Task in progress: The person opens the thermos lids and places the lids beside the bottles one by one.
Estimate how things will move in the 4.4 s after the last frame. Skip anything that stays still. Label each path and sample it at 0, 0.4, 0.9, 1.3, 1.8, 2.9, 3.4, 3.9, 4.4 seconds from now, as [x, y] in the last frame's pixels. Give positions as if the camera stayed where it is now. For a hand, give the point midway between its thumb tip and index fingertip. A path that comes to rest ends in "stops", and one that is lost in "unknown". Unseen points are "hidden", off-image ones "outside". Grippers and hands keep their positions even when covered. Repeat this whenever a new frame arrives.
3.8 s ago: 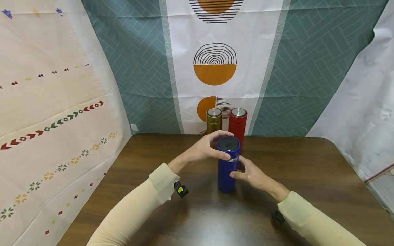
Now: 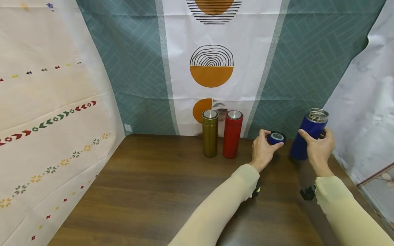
blue thermos lid: [276, 139] [281, 146] [282, 152] stops
left hand: [275, 138] [281, 146] [282, 152] [282, 150] [280, 138] [206, 149] [193, 146] [196, 136] [205, 130]
right hand: [309, 127] [315, 129] [316, 133] [317, 133] [333, 125] [258, 142] [236, 144] [225, 136] [218, 127]

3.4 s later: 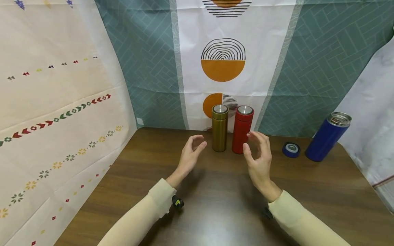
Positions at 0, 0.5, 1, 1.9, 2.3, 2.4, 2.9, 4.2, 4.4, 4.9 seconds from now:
gold thermos bottle: [219, 133] [219, 133] [219, 133] [219, 133] [218, 132] [218, 133] [222, 139] [234, 168] [234, 170] [233, 173]
gold thermos lid with silver top: [220, 111] [220, 111] [220, 111] [220, 111] [219, 112] [218, 111] [223, 116] [238, 145] [239, 148] [238, 151]
left hand: [202, 140] [206, 131] [214, 125] [219, 124] [218, 124] [218, 124] [221, 131] [235, 158] [235, 160] [234, 163]
right hand: [246, 138] [235, 130] [228, 121] [225, 117] [225, 116] [225, 116] [231, 119] [237, 143] [235, 147] [233, 150]

